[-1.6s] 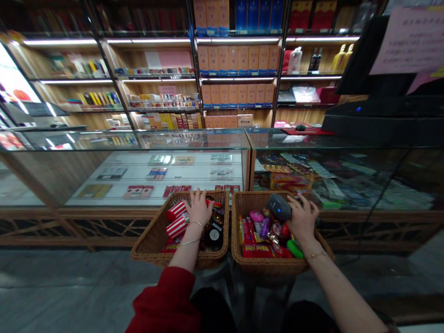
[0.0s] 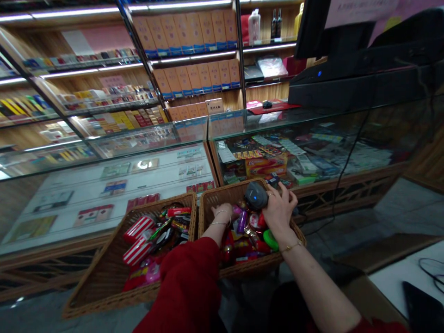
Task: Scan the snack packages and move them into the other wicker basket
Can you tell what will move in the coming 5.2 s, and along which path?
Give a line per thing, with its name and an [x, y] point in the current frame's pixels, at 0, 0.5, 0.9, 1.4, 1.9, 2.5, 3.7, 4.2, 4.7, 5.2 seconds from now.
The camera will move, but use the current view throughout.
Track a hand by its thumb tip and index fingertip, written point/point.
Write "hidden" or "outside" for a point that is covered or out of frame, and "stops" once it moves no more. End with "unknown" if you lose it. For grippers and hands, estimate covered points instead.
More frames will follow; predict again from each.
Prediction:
dark gray barcode scanner: [257, 195] [256, 196] [248, 204] [247, 205] [246, 205] [247, 206] [247, 206] [246, 207] [248, 204] [250, 203]
round pink candy container: [235, 211] [233, 200] [231, 197] [232, 196] [231, 196] [232, 197] [231, 197] [230, 195] stops
left hand: [238, 216]/[231, 210] [235, 208]/[227, 195] [229, 208]/[228, 189] [228, 208]/[228, 188] [227, 206]/[228, 188] [227, 206]/[228, 188] [227, 208]/[228, 188] [225, 206]/[227, 188] [224, 205]/[225, 186] [224, 205]/[223, 186]
right hand: [269, 201]/[262, 196] [268, 202]/[261, 195] [260, 205]/[253, 201] [257, 207]/[251, 202] [257, 207]/[252, 203] [258, 206]/[252, 204] [257, 207]/[251, 204] [257, 208]/[250, 205] [257, 207]/[252, 202] [260, 205]/[254, 200]

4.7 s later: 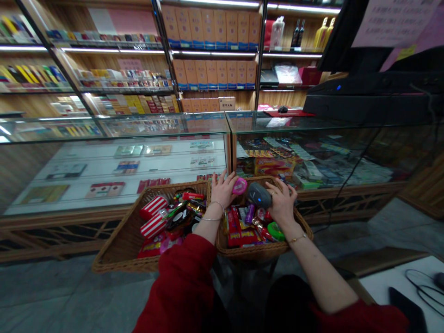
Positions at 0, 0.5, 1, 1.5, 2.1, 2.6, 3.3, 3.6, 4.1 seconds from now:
round pink candy container: [239, 186] [238, 186] [235, 184] [223, 185] hidden hidden [172, 208] stops
left hand: [236, 194]/[239, 177] [236, 194]/[237, 177] [237, 192]/[232, 176] [226, 193]/[216, 178] [177, 198]/[156, 185] [185, 199]/[164, 187] [239, 204]/[228, 182] [249, 218]/[239, 198] [254, 223]/[245, 211]
right hand: [269, 198]/[264, 193] [272, 197]/[266, 193] [271, 198]/[265, 193] [270, 199]/[265, 195] [271, 201]/[265, 196] [272, 200]/[267, 195] [276, 198]/[271, 192] stops

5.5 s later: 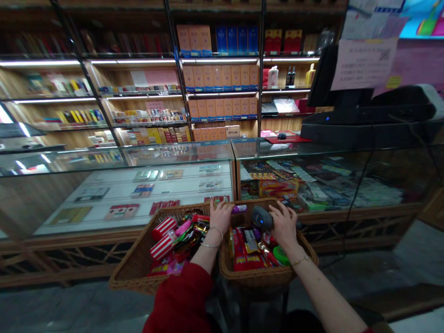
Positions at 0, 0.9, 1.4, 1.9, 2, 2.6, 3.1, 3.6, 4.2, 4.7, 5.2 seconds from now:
purple candy tube: [238, 209] [240, 212] [239, 211] [240, 211] [240, 211] [240, 211] [239, 211] [239, 210] [237, 209] [236, 207] [209, 214]
left hand: [231, 213]/[236, 207] [233, 216]/[238, 208] [233, 216]/[238, 208] [233, 214]/[238, 208] [233, 214]/[237, 209] [233, 215]/[237, 209] [233, 216]/[237, 208] [232, 216]/[236, 208] [230, 215]/[234, 207] [230, 213]/[233, 205] [200, 221]/[203, 212]

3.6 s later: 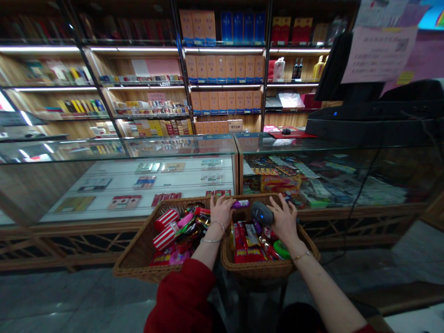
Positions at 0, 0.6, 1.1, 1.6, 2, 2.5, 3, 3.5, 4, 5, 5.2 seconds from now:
dark gray barcode scanner: [262, 214] [261, 214] [262, 214] [264, 216] [265, 217] [267, 214] [273, 207] [271, 209] [270, 209] [255, 215] [256, 215]
purple candy tube: [240, 203] [238, 203] [238, 201] [211, 206] [178, 255] stops
small yellow and white snack pack: [251, 234] [251, 234] [251, 234] [251, 234] [251, 234] [251, 234] [251, 234] [251, 234] [254, 233] [240, 211] [240, 211]
left hand: [233, 209]/[237, 201] [231, 208]/[235, 201] [231, 206]/[234, 198] [201, 213]/[205, 204] [179, 220]/[177, 208] [206, 214]/[197, 199] [250, 221]/[244, 199] [255, 248]/[252, 220] [255, 248]/[251, 223] [237, 224]/[238, 196] [235, 224]/[240, 197]
right hand: [272, 215]/[266, 208] [272, 215]/[265, 209] [272, 216]/[266, 211] [272, 218]/[268, 213] [272, 219]/[269, 215] [275, 218]/[270, 212] [284, 213]/[279, 207] [283, 213]/[277, 209] [281, 214]/[275, 209] [267, 217]/[260, 211] [268, 218]/[260, 211]

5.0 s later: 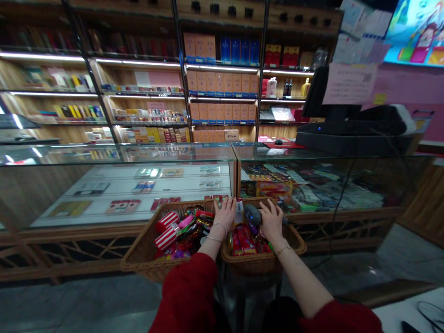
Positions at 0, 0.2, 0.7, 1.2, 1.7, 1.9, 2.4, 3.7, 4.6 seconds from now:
small yellow and white snack pack: [239, 212] [239, 212] [239, 213] [239, 213] [238, 214] [239, 214] [239, 213] [221, 205] hidden
left hand: [235, 224]/[236, 199] [234, 224]/[238, 200] [233, 223]/[239, 200] [234, 223]/[239, 200] [234, 223]/[239, 200] [235, 222]/[239, 200] [234, 223]/[239, 199] [226, 220]/[210, 196] [186, 218]/[162, 208]
right hand: [263, 217]/[257, 212] [264, 218]/[257, 212] [263, 219]/[256, 214] [263, 219]/[256, 214] [262, 219]/[255, 214] [262, 219]/[255, 214] [262, 218]/[255, 214] [256, 215]/[251, 211] [253, 214]/[249, 211]

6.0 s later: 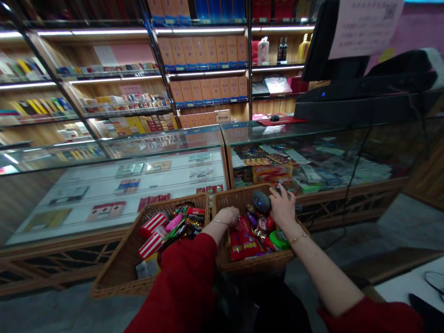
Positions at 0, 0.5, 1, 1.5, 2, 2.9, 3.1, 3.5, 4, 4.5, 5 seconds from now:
dark gray barcode scanner: [262, 203] [262, 200] [263, 200] [264, 201] [268, 195] [248, 205] stops
red snack packet: [243, 231] [246, 229] [243, 228] [244, 231] [233, 213] [237, 193] stops
left hand: [241, 234]/[238, 219] [235, 233]/[238, 222] [232, 227]/[248, 208] [240, 216]/[250, 212] [218, 214]/[228, 193] [228, 206]/[224, 186] stops
right hand: [274, 204]/[268, 200] [274, 204]/[268, 199] [275, 203]/[270, 198] [277, 203]/[271, 199] [277, 200]/[272, 196] [259, 207]/[252, 202] stops

